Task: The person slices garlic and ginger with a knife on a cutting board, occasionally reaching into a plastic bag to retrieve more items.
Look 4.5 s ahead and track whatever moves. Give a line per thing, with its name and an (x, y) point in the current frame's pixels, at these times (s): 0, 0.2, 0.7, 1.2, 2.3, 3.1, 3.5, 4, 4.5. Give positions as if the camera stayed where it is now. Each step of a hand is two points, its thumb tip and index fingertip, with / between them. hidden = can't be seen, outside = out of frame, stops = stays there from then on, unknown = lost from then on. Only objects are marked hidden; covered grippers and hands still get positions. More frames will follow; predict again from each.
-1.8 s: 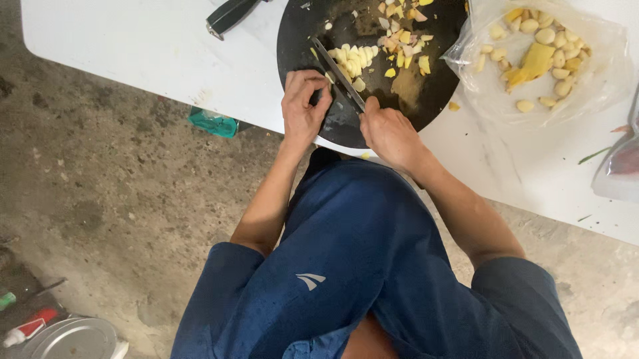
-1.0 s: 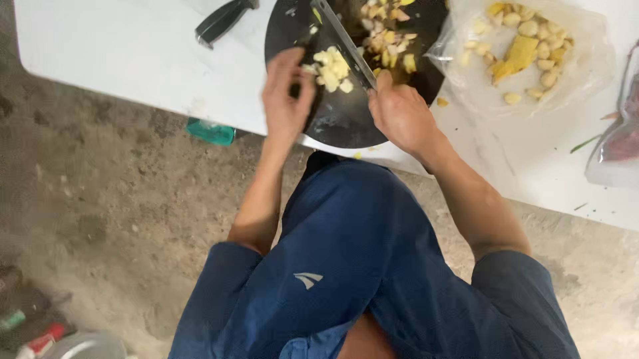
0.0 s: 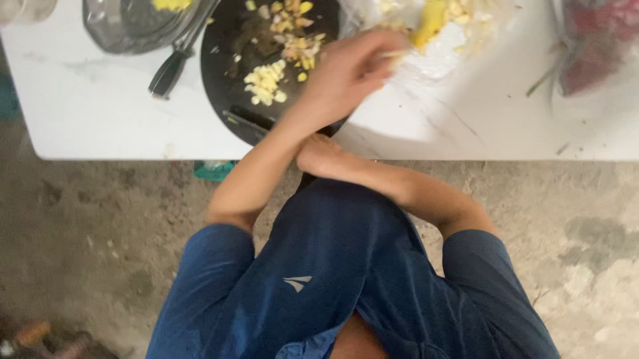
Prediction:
wooden-handled kitchen knife: (260, 128) (265, 117) (256, 104) (246, 95) stops
peeled garlic clove: (395, 54) (222, 110) (235, 101) (235, 101) (234, 101) stops
left hand: (379, 67)/(386, 46) (234, 112)/(233, 95) (233, 105)/(228, 99) stops
right hand: (289, 151)/(286, 143) (291, 135)/(293, 129) (295, 120)/(291, 114) (283, 115)/(281, 108) (281, 112)/(278, 105) (276, 114)/(282, 109) (274, 115)/(282, 110) stops

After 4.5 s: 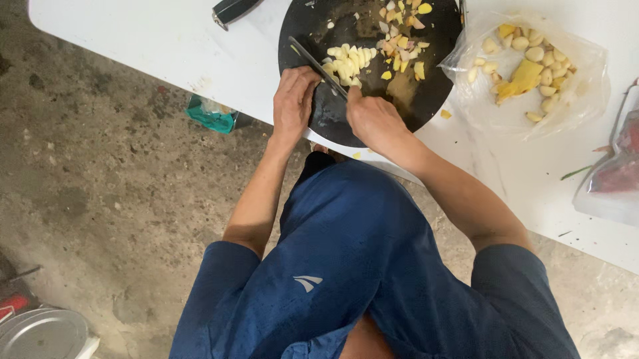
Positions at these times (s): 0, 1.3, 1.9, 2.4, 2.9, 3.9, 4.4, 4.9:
wooden-handled kitchen knife: (329, 78) (388, 110) (365, 105) outside (350, 12) (284, 5) (373, 135) (375, 155)
pile of sliced garlic: (349, 63) (345, 77) (334, 71) hidden hidden hidden outside outside
left hand: (317, 82)/(318, 76) (353, 113)/(328, 52) (334, 92)/(326, 47) unknown
right hand: (350, 106)/(359, 103) (387, 135)/(396, 143) (363, 127)/(376, 135) outside (358, 34)/(363, 46) (280, 16)/(283, 24) (377, 148)/(380, 155) (383, 172)/(385, 174)

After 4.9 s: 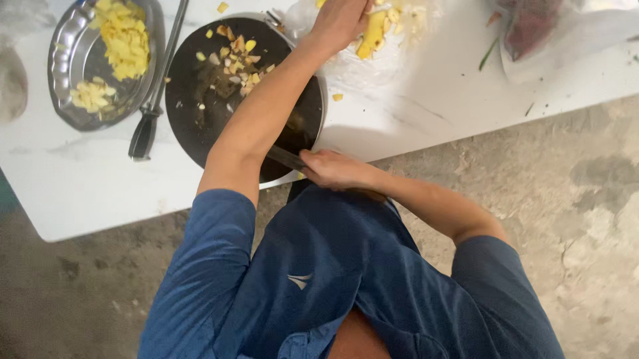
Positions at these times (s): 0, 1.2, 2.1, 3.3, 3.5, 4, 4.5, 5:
wooden-handled kitchen knife: (290, 160) (250, 129) (236, 125) (237, 126) (229, 123) (236, 126) (236, 126) (224, 120)
left hand: (361, 22)/(359, 10) (222, 134)/(216, 129) stops
right hand: (303, 169)/(310, 168) (290, 137)/(288, 133) (273, 134)/(269, 131) (271, 139)/(273, 134) (269, 134)/(266, 130) (270, 140)/(270, 133) (266, 143)/(274, 137) (263, 136)/(258, 127)

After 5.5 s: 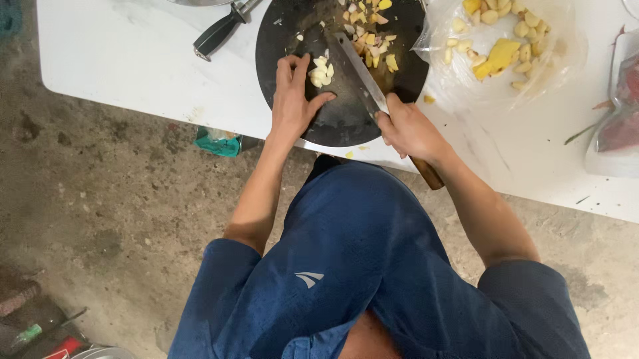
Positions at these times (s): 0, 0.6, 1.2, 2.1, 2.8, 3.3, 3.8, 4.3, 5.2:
wooden-handled kitchen knife: (370, 85) (363, 110) (340, 134) (314, 82) (309, 77) stops
peeled garlic clove: hidden hidden (468, 29) (300, 78) stops
left hand: (328, 93)/(308, 59) (388, 75)/(388, 47) (466, 32)/(467, 23) (297, 83)/(296, 75) stops
right hand: (376, 111)/(388, 117) (379, 140)/(378, 127) (360, 155)/(359, 145) (351, 110)/(348, 105) (344, 105)/(342, 99) (341, 102)/(339, 97) (338, 103)/(337, 98) (334, 101)/(338, 97) (328, 103)/(337, 97)

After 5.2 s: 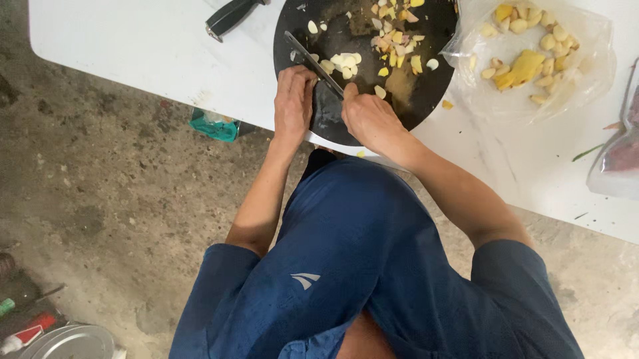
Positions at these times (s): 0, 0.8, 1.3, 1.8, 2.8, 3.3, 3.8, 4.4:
wooden-handled kitchen knife: (324, 75) (317, 69) (307, 88) (309, 83) (330, 75) (323, 69) (318, 73) (316, 73)
peeled garlic clove: hidden hidden hidden hidden (306, 84) (313, 72) stops
left hand: (315, 81)/(313, 76) (316, 81)/(318, 74) (491, 54)/(489, 53) (478, 56)/(478, 54) (310, 87)/(307, 77) (307, 78)/(307, 69) stops
right hand: (346, 107)/(356, 102) (340, 105)/(346, 94) (329, 130)/(330, 119) (336, 138)/(333, 120) (361, 107)/(361, 95) (354, 104)/(355, 97) (352, 103)/(352, 97) (349, 101)/(350, 95)

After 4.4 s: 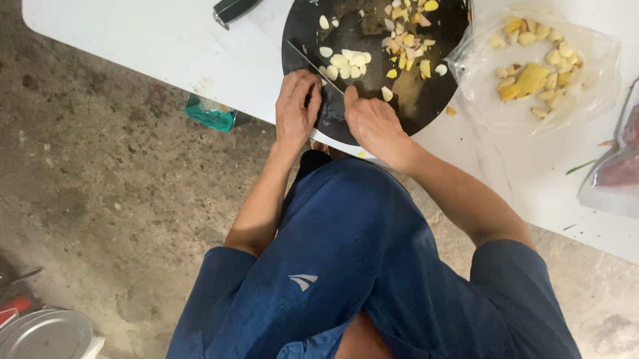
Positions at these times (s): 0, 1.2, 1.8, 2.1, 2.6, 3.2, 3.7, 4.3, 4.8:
wooden-handled kitchen knife: (326, 79) (323, 80) (325, 80) (326, 78) (326, 78) (325, 75) (312, 70) (325, 81) (328, 82)
right hand: (357, 108)/(358, 103) (356, 110)/(354, 101) (358, 113)/(359, 106) (358, 111)/(360, 106) (357, 110)/(358, 103) (351, 106)/(356, 102) (346, 104)/(347, 93) (351, 112)/(359, 109) (349, 114)/(359, 112)

